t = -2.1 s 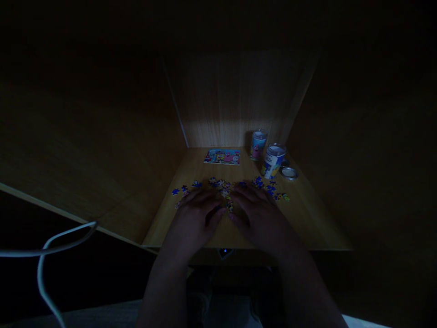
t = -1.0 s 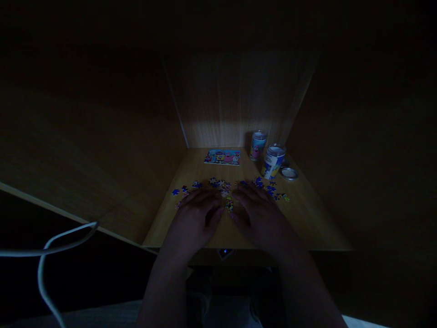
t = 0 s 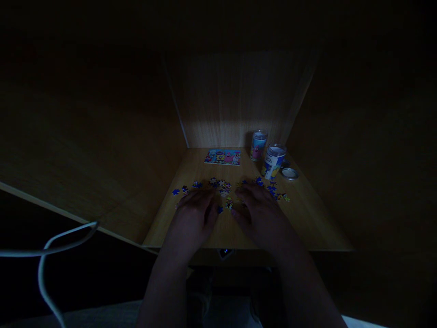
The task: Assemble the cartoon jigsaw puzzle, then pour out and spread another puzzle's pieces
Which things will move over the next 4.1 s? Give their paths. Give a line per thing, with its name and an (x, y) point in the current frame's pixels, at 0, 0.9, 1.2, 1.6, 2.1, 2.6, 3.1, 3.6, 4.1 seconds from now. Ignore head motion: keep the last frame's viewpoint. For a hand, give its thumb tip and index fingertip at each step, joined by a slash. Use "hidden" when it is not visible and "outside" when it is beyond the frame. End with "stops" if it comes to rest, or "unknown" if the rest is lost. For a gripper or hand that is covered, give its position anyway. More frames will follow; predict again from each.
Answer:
left hand: (215, 205)/(220, 193) (217, 208)/(226, 202) (218, 213)/(233, 207) (216, 213)/(232, 208) (218, 212)/(231, 206) (218, 211)/(229, 205) (218, 211)/(227, 205) (216, 205)/(221, 196) (216, 204)/(218, 197)
right hand: (235, 210)/(237, 192) (235, 212)/(229, 199) (233, 214)/(230, 212) (237, 204)/(237, 206) (236, 207)/(235, 205) (234, 211)/(233, 199) (235, 211)/(234, 196) (234, 209)/(234, 190) (239, 206)/(238, 186)

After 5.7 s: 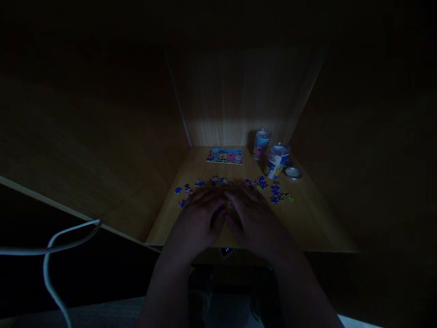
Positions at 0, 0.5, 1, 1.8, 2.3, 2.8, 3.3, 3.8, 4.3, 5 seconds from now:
left hand: (223, 212)/(234, 201) (223, 211)/(232, 201) (221, 210)/(226, 205) (222, 208)/(229, 199) (222, 210)/(232, 199) (220, 206)/(226, 199) (220, 206)/(229, 196) (219, 206)/(227, 195) (218, 205)/(224, 195) (219, 208)/(229, 201)
right hand: (229, 217)/(223, 194) (230, 215)/(223, 196) (231, 210)/(226, 207) (230, 213)/(223, 205) (230, 212)/(224, 195) (227, 215)/(224, 202) (226, 219)/(220, 203) (226, 221)/(220, 206) (226, 220)/(221, 206) (229, 210)/(227, 209)

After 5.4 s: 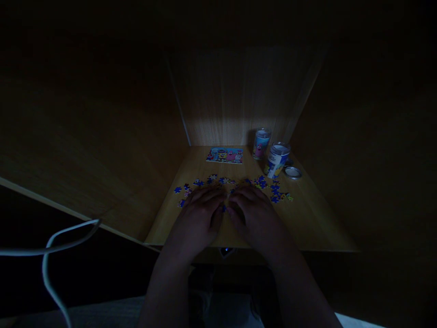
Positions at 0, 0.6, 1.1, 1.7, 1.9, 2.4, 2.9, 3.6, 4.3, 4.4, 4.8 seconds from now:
left hand: (220, 208)/(231, 198) (220, 207)/(232, 198) (220, 206)/(231, 194) (219, 207)/(231, 199) (222, 207)/(231, 199) (223, 206)/(232, 199) (222, 205)/(228, 200) (220, 202)/(220, 186) (218, 201)/(217, 190) (217, 201)/(216, 191) (219, 202)/(220, 190)
right hand: (231, 209)/(228, 206) (231, 209)/(228, 203) (232, 209)/(227, 194) (232, 208)/(227, 200) (230, 211)/(224, 201) (231, 209)/(226, 198) (243, 207)/(234, 205) (240, 205)/(234, 204) stops

